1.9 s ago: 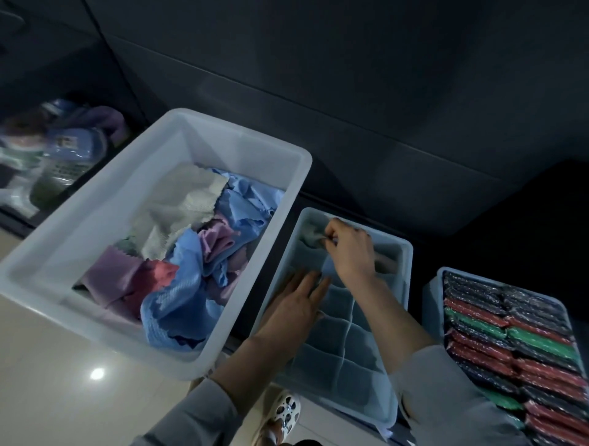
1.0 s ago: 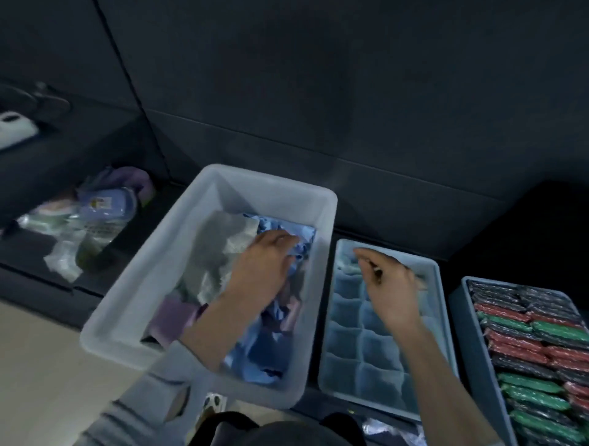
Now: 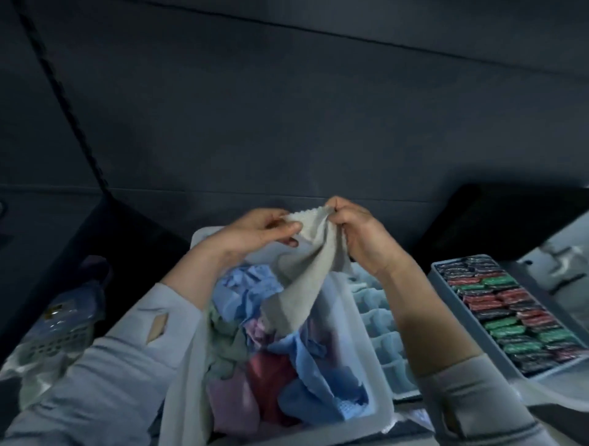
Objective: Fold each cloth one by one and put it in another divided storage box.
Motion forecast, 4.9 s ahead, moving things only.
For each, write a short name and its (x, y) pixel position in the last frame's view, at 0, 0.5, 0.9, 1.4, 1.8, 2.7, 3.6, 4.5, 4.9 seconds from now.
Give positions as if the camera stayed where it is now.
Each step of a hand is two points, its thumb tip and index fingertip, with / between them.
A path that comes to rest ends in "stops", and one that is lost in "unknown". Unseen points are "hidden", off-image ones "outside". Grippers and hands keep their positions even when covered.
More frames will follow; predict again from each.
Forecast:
light grey cloth: (308, 267) (326, 269) (361, 246) (343, 230) (346, 229) (344, 250) (344, 228) (336, 221) (330, 238)
left hand: (301, 224)/(302, 228) (357, 183)/(349, 187) (297, 234)/(274, 236) (290, 186)/(292, 193) (322, 230)/(310, 223) (330, 205)/(345, 203) (360, 181)/(371, 164) (327, 175)/(329, 160) (332, 179)/(330, 190)
right hand: (329, 223)/(330, 219) (349, 203)/(350, 207) (420, 179)/(420, 181) (402, 201)/(418, 182) (350, 189)/(350, 194) (348, 213)/(355, 205) (376, 188)/(378, 182) (370, 200)/(376, 195) (363, 181)/(380, 191)

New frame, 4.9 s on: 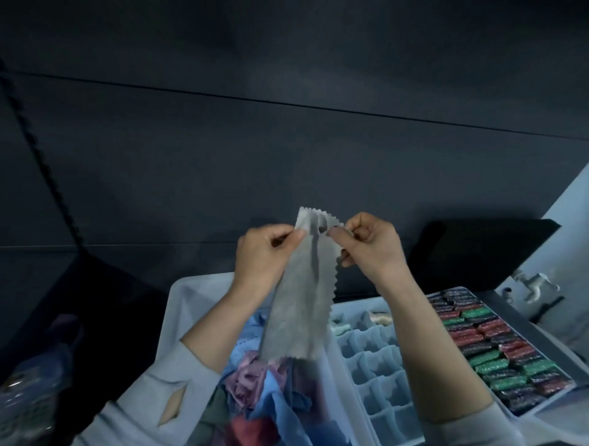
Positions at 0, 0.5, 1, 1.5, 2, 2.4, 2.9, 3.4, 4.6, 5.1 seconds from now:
light grey cloth: (304, 287) (315, 271) (304, 286) (303, 281) (313, 321) (326, 283) (314, 285) (316, 289) (310, 302) (311, 324)
left hand: (302, 230)/(302, 239) (309, 233)/(306, 224) (331, 241)/(327, 242) (310, 219)/(312, 210) (305, 301)/(307, 285) (306, 265)/(315, 262) (310, 267)/(307, 246) (305, 258)/(320, 281) (306, 283)/(311, 277) (306, 294)/(310, 303)
right hand: (332, 230)/(347, 238) (332, 223)/(342, 233) (325, 223)/(320, 234) (305, 282)/(299, 280) (319, 308)/(310, 294) (350, 272)/(336, 274) (350, 293)/(328, 252) (320, 275)/(320, 284) (321, 283)/(310, 285) (332, 313)/(321, 315)

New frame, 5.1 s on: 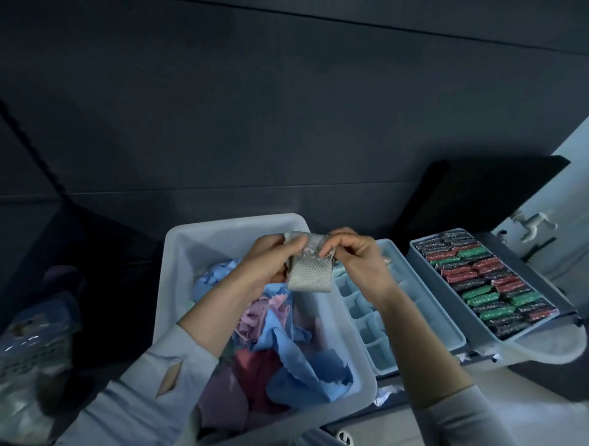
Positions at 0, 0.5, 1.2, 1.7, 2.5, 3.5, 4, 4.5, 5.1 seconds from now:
light grey cloth: (310, 264) (323, 296) (380, 260) (355, 260) hidden hidden (363, 265) stops
blue cloth: (221, 278) (221, 278) (221, 278) (221, 278) (247, 274) (274, 271) (273, 268) (284, 226) (284, 222)
left hand: (305, 235)/(308, 244) (311, 284)/(323, 275) (342, 268)/(347, 250) (336, 264)/(335, 264) (268, 290)/(274, 284) (288, 234)/(288, 240) (285, 203)/(287, 205) (236, 219)/(228, 229) (196, 198)/(201, 193)
right hand: (331, 254)/(320, 254) (333, 295)/(329, 281) (387, 266)/(386, 254) (364, 266)/(355, 252) (339, 268)/(329, 264) (288, 254)/(283, 227) (285, 214)/(286, 213) (319, 187)/(324, 186) (345, 172)/(348, 169)

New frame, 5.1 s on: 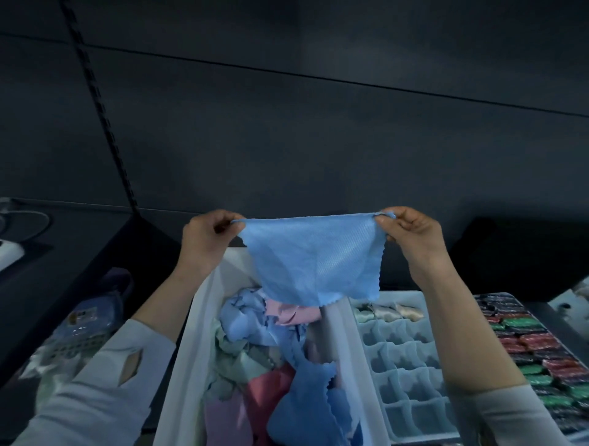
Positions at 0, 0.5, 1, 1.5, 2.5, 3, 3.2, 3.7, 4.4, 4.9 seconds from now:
blue cloth: (315, 257) (298, 296) (296, 288) (308, 273) (322, 271) (322, 270) (319, 258) (325, 307) (339, 274) (339, 265)
left hand: (239, 226)/(243, 221) (296, 231)/(306, 231) (309, 232)/(319, 219) (298, 234)/(301, 230) (312, 226)/(296, 246) (318, 234)/(330, 232) (318, 220)/(326, 212) (317, 280)/(323, 275) (330, 263)/(330, 245) (316, 243)/(328, 262)
right hand: (377, 219)/(380, 217) (318, 253)/(315, 247) (309, 249)/(309, 238) (336, 241)/(337, 226) (340, 224)/(349, 232) (350, 227)/(352, 226) (328, 271)/(322, 268) (332, 276)/(326, 283) (361, 258)/(343, 241) (347, 262)/(343, 265)

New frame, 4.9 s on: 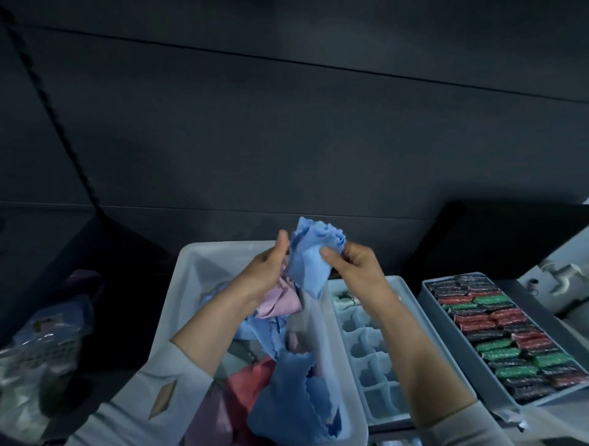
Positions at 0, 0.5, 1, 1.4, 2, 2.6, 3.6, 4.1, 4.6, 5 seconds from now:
blue cloth: (313, 255) (322, 278) (346, 301) (381, 312) (376, 315) (348, 322) (359, 320) (361, 323) stops
pink cloth: (279, 298) (279, 298) (279, 298) (279, 298) (279, 298) (279, 298) (279, 298) (279, 298) (265, 288) (279, 264)
light blue divided storage box: (387, 349) (387, 349) (387, 349) (387, 349) (387, 349) (387, 349) (404, 346) (408, 345) (401, 348) (401, 348)
left hand: (288, 234)/(302, 252) (306, 265)/(312, 269) (339, 289)/(340, 284) (365, 303)/(374, 295) (339, 325)/(343, 310) (334, 335)/(326, 322) (358, 337)/(344, 298) (361, 336)/(344, 300) (256, 304)/(242, 305) (274, 241)/(266, 252)
right hand: (321, 251)/(317, 255) (333, 268)/(323, 266) (367, 294)/(345, 286) (386, 312)/(378, 300) (383, 320)/(381, 310) (355, 326)/(353, 317) (363, 321)/(360, 315) (363, 320)/(362, 321) (330, 303)/(322, 296) (291, 263)/(291, 224)

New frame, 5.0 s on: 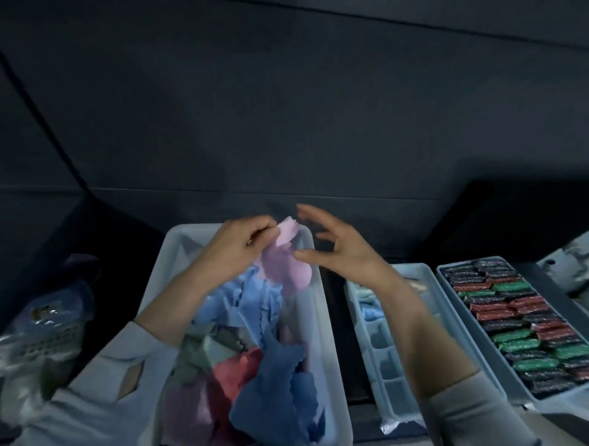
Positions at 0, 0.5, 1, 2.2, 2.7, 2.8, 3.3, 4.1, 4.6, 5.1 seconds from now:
pink cloth: (284, 257) (295, 229) (315, 208) (319, 268) (326, 255) (323, 261) (362, 223) (330, 234) (338, 254) (339, 236)
left hand: (278, 230)/(270, 242) (251, 130)/(256, 141) (247, 128)/(248, 135) (303, 168)/(316, 182) (339, 190)/(345, 197) (350, 191)/(350, 201) (336, 210)/(334, 197) (306, 178)/(313, 189) (317, 175)/(329, 174) (310, 181)/(322, 183)
right hand: (298, 255)/(297, 210) (346, 222)/(359, 222) (401, 167)/(409, 198) (339, 224)/(340, 207) (338, 205)/(342, 172) (341, 207)/(343, 188) (370, 168)/(387, 172) (365, 195)/(368, 195) (373, 193)/(382, 194) (370, 201)/(374, 198)

